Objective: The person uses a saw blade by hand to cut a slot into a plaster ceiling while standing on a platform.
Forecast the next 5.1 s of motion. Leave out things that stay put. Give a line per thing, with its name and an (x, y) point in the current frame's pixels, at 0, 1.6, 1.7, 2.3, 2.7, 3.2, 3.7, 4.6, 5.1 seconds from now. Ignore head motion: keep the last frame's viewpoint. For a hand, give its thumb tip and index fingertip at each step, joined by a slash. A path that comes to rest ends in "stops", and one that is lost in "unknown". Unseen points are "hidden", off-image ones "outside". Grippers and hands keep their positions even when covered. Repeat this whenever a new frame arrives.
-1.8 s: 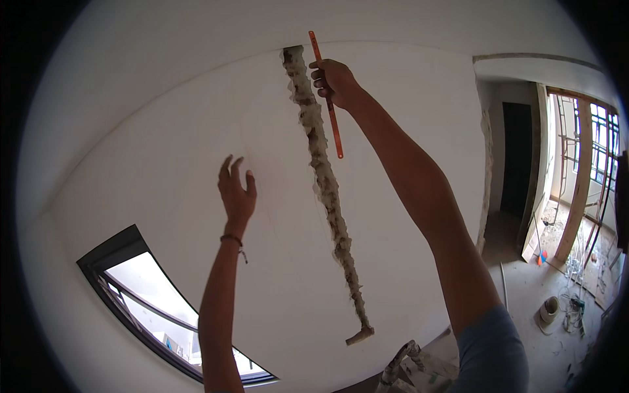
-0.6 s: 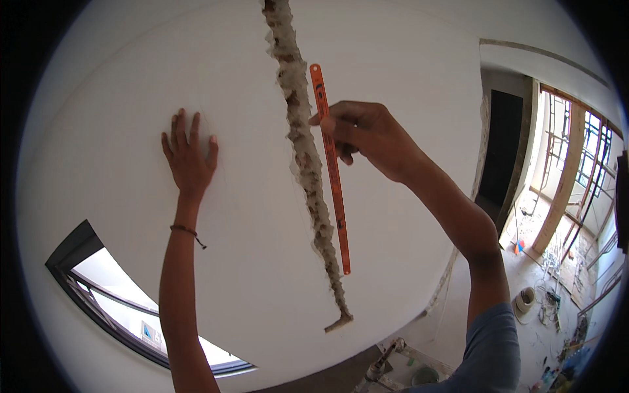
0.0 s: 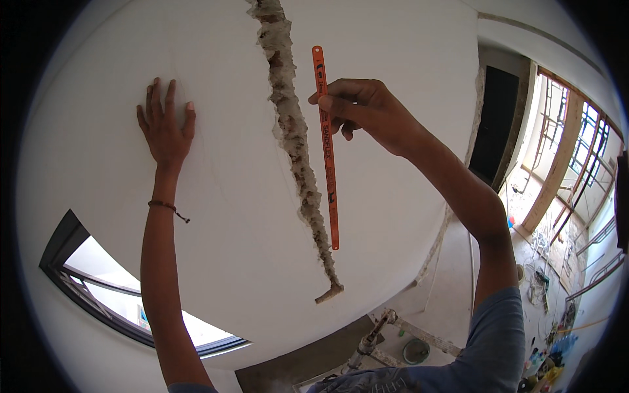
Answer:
orange hacksaw blade: (327, 147) (278, 19) (283, 14) (293, 5) outside outside (269, 4) outside outside
right hand: (324, 100)/(316, 108) outside outside outside outside outside outside outside outside

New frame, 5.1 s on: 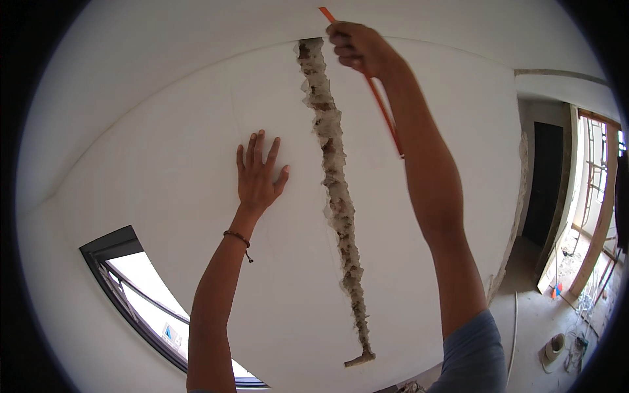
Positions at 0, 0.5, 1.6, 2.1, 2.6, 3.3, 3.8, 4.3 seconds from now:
orange hacksaw blade: (371, 83) (345, 82) (345, 11) (341, 11) (319, 18) (319, 18) (316, 20) (309, 32)
right hand: (334, 27)/(335, 35) (332, 48)/(318, 58) (355, 12)/(368, 25) (347, 14)/(355, 24) (312, 25)/(302, 26) (309, 28)/(304, 31) (311, 29)/(304, 33) (299, 54)/(292, 55)

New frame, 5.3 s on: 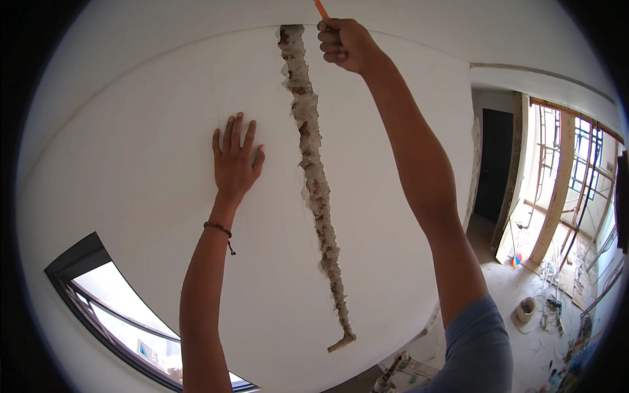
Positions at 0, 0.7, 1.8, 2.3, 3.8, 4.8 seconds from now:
orange hacksaw blade: (322, 11) (312, 25) (311, 3) (306, 13) (285, 32) (286, 5)
right hand: (325, 22)/(328, 29) (318, 47)/(322, 61) (308, 11)/(311, 20) (307, 32)/(311, 42) (294, 65)/(293, 78) (285, 18)/(286, 23)

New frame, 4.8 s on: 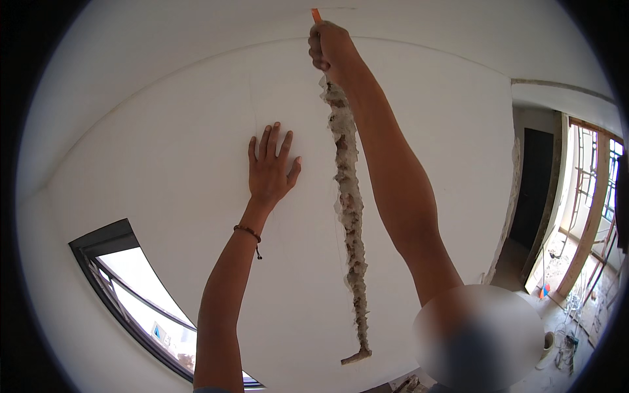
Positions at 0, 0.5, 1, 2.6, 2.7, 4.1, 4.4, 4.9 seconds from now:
orange hacksaw blade: (316, 18) (310, 15) (305, 11) (286, 29) (278, 40) (280, 19) (280, 52) (270, 33)
right hand: (317, 30)/(317, 36) (311, 27)/(313, 33) (303, 22)/(307, 27) (283, 54)/(279, 63) (280, 69)/(276, 78) (278, 33)/(278, 41) (290, 86)/(287, 98) (272, 55)/(271, 62)

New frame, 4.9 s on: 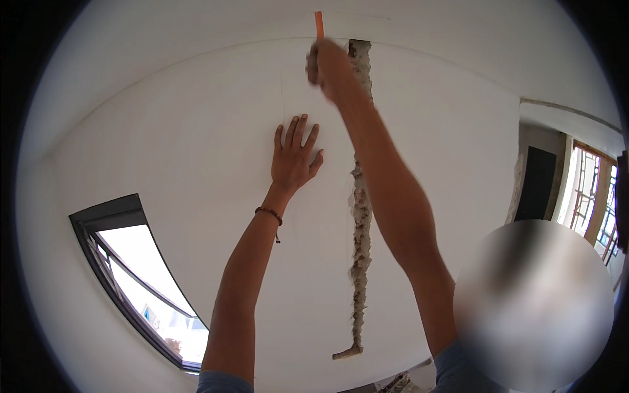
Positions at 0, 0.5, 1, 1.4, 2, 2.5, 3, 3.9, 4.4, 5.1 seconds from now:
orange hacksaw blade: (319, 28) (311, 27) (383, 207) (518, 326) (442, 391) (462, 347) (458, 327) (415, 307) (399, 201) (403, 77)
left hand: (320, 149)/(316, 124) (319, 151)/(314, 126) (330, 150)/(325, 123) (397, 301)/(395, 295) (399, 360)/(388, 352) (396, 375)/(391, 372) (407, 379)/(398, 378) (405, 379)/(394, 376) (395, 356)/(391, 351) (400, 51)/(387, 50)
right hand: (318, 49)/(317, 55) (313, 47)/(308, 56) (415, 259)/(411, 262) (506, 343)/(495, 347) outside (467, 370)/(459, 379) (468, 354)/(461, 360) (446, 328)/(443, 332) (435, 237)/(426, 239) (414, 121)/(405, 122)

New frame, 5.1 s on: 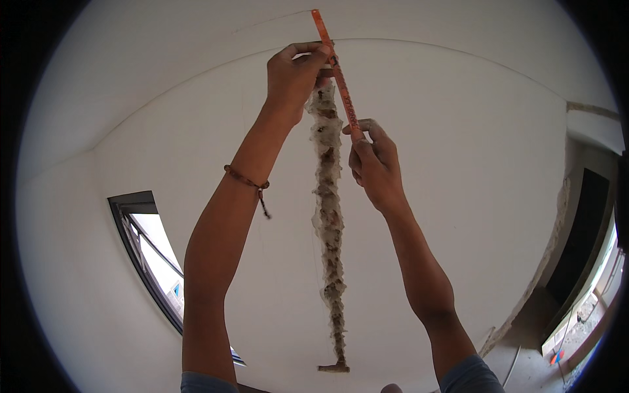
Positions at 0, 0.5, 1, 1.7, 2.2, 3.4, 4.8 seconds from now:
orange hacksaw blade: (339, 79) (334, 77) (328, 76) (316, 13) (325, 25) (347, 43) (362, 44)
left hand: (330, 47)/(324, 50) (329, 51)/(323, 53) (321, 54)/(326, 60) (319, 22)/(333, 26) (335, 35)/(346, 40) (355, 65)/(367, 70) (372, 71)/(384, 76)
right hand: (358, 134)/(347, 136) (354, 128)/(341, 140) (339, 130)/(325, 147) (319, 27)/(308, 41) (335, 49)/(323, 60) (360, 82)/(342, 92) (378, 85)/(359, 96)

